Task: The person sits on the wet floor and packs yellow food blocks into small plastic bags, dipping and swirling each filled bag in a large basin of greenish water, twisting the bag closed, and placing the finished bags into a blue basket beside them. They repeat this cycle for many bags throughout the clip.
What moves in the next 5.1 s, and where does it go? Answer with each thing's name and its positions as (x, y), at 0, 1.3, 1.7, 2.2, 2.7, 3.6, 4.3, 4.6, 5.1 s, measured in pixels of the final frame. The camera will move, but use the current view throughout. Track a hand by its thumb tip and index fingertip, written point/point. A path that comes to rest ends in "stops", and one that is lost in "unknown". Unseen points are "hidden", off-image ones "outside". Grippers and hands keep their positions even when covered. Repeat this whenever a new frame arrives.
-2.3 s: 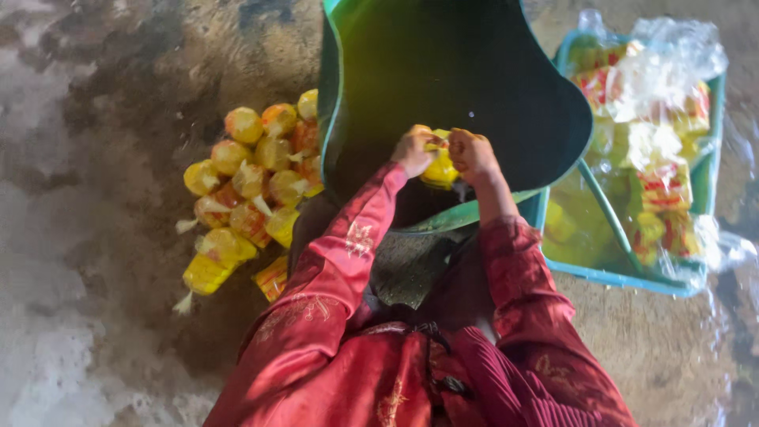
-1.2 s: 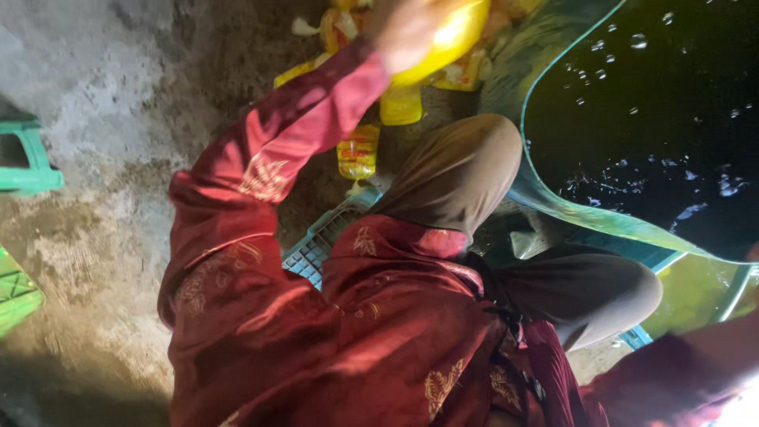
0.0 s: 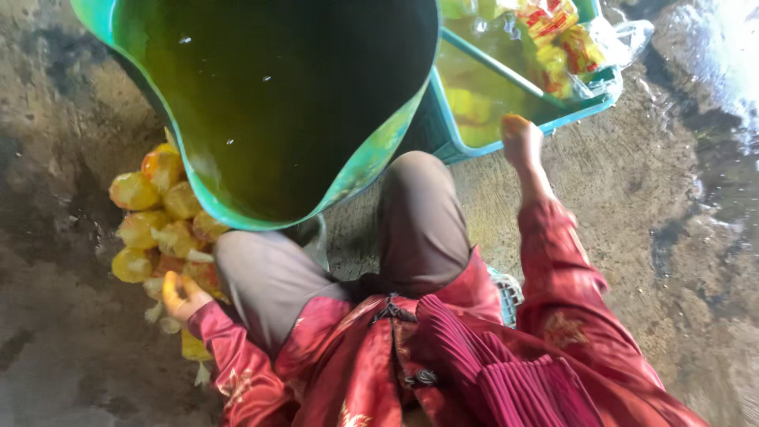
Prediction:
clear red-printed bag of yellow blocks: (472, 109) (512, 92) (533, 110) (505, 129) (493, 131) (490, 127) (481, 123) stops
left hand: (181, 271)/(161, 268) (551, 148)/(559, 148) (541, 99)/(578, 88) (511, 112)/(544, 101) (498, 117)/(531, 106) (489, 111)/(521, 101) (483, 119)/(513, 110) (485, 115)/(516, 105) (478, 112)/(508, 101)
right hand: (506, 120)/(504, 119) (537, 57)/(531, 51) (632, 123)/(631, 132) (621, 181)/(616, 176) (595, 167)/(584, 151) (549, 138)/(549, 123) (519, 158)/(535, 134) (512, 158)/(528, 133) (588, 141)/(605, 105)

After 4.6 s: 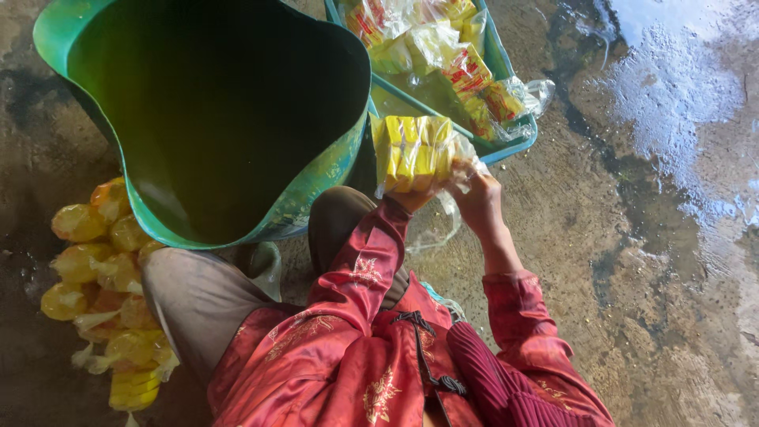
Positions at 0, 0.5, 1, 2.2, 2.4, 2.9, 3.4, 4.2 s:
clear red-printed bag of yellow blocks: (417, 153) (417, 152) (422, 153) (497, 204) (505, 205) (512, 199) (471, 173) (456, 136)
left hand: (418, 147)/(446, 140) (414, 145)/(440, 137) (421, 142)/(447, 134) (462, 176)/(463, 169) (477, 185)/(484, 163) (474, 169)/(480, 163) (450, 143)/(479, 149) (439, 120)/(449, 108)
right hand: (446, 186)/(458, 164) (499, 165)/(511, 137) (575, 158)/(575, 155) (543, 218)/(512, 180) (551, 217)/(519, 179) (564, 207)/(530, 170) (526, 177)/(502, 170) (571, 175)/(555, 181)

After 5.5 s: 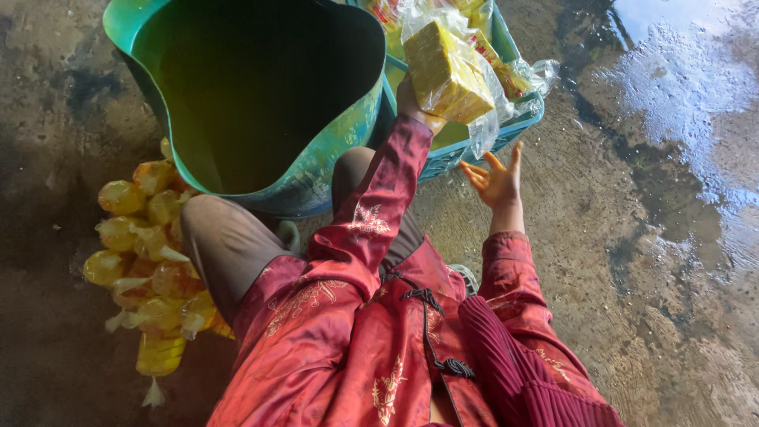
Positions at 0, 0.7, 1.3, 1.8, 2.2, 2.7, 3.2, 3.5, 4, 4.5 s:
clear red-printed bag of yellow blocks: (448, 76) (265, 57) (302, 127) (311, 140) (292, 122) (267, 82) (275, 96) (279, 99) (278, 98) (286, 80)
left hand: (417, 58)/(440, 46) (180, 51)/(220, 41) (283, 102)/(292, 95) (288, 135)/(292, 136) (260, 78)/(265, 69) (247, 29)/outside (299, 53)/(269, 30) (293, 60)/(287, 47) (293, 72)/(282, 53) (301, 50)/(284, 49)
right hand: (520, 140)/(479, 146) outside (310, 84)/(302, 80) (305, 131)/(300, 124) (304, 65)/(285, 63) (249, 44)/(240, 21) (214, 45)/(225, 34) (259, 51)/(205, 28) (318, 41)/(327, 46) (336, 27)/(345, 44)

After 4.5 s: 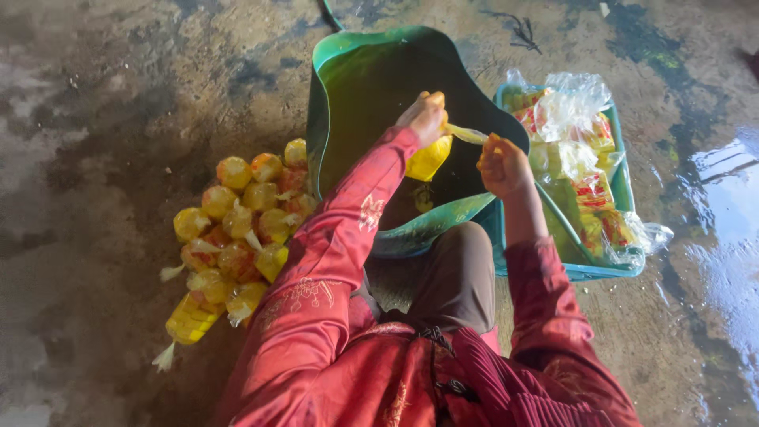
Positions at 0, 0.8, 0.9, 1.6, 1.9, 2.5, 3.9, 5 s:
clear red-printed bag of yellow blocks: (429, 154) (494, 197) (480, 184) (413, 174) (412, 184) (413, 182) (412, 188) (419, 175)
left hand: (453, 137)/(439, 130) (530, 116)/(528, 119) (510, 117)/(505, 119) (412, 146)/(410, 134) (411, 158)/(404, 156) (410, 170)/(409, 157) (413, 164)/(405, 147) (422, 154)/(423, 143)
right hand: (495, 134)/(497, 150) (518, 146)/(524, 133) (520, 145)/(522, 128) (405, 160)/(410, 155) (401, 165)/(414, 156) (410, 164)/(407, 153) (413, 161)/(417, 167) (417, 159)/(412, 167)

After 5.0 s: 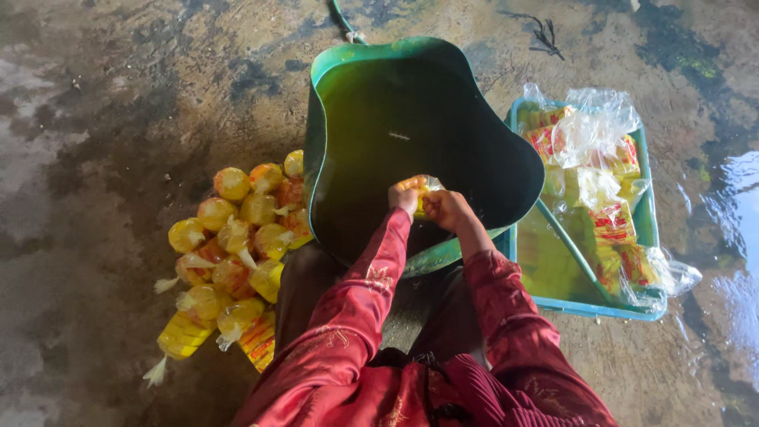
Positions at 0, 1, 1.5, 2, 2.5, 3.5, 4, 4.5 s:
clear red-printed bag of yellow blocks: (423, 199) (489, 209) (447, 299) stops
clear red-printed bag of yellow blocks: hidden hidden hidden hidden (544, 254) (616, 286) (581, 314) (542, 308)
left hand: (428, 176)/(429, 163) (436, 187)/(444, 177) (399, 235)/(399, 223) (378, 236)/(378, 232) (426, 247)/(430, 240) (590, 283)/(614, 285) (569, 290)/(598, 292) (541, 284)/(569, 287)
right hand: (421, 183)/(416, 190) (442, 189)/(438, 201) (516, 246)/(519, 240) (513, 249)/(510, 253) (547, 277)/(545, 278) outside outside (617, 359)/(612, 357)

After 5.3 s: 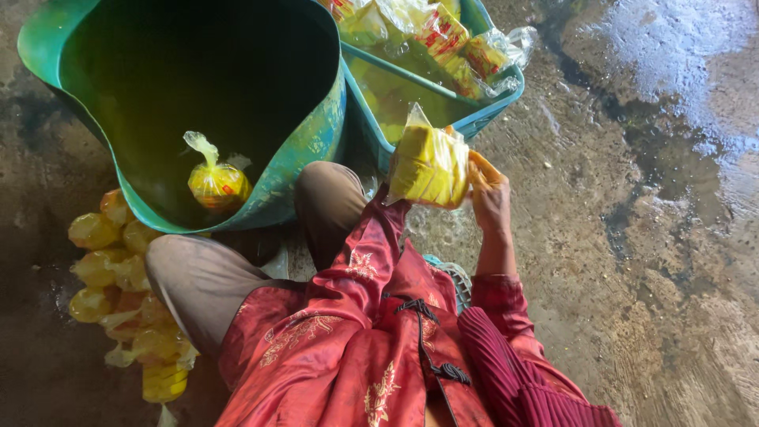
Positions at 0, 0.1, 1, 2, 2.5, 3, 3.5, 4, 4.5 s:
clear red-printed bag of yellow blocks: (428, 165) (437, 166) (520, 188) (434, 132) (406, 116) (412, 101) (388, 99) (393, 96) (383, 99)
left hand: (400, 134)/(435, 125) (414, 133)/(447, 126) (435, 155)/(434, 144) (405, 126)/(435, 116) (380, 108)/(402, 91) (388, 115)/(403, 86) (363, 93)/(389, 76) (365, 92)/(393, 75) (358, 91)/(381, 81)
right hand: (473, 161)/(469, 151) (482, 160)/(469, 150) (537, 174)/(515, 156) (530, 144)/(528, 147) (523, 129)/(521, 131) (444, 163)/(435, 160) (495, 125)/(489, 115) (492, 132)/(481, 124) (461, 106)/(472, 84)

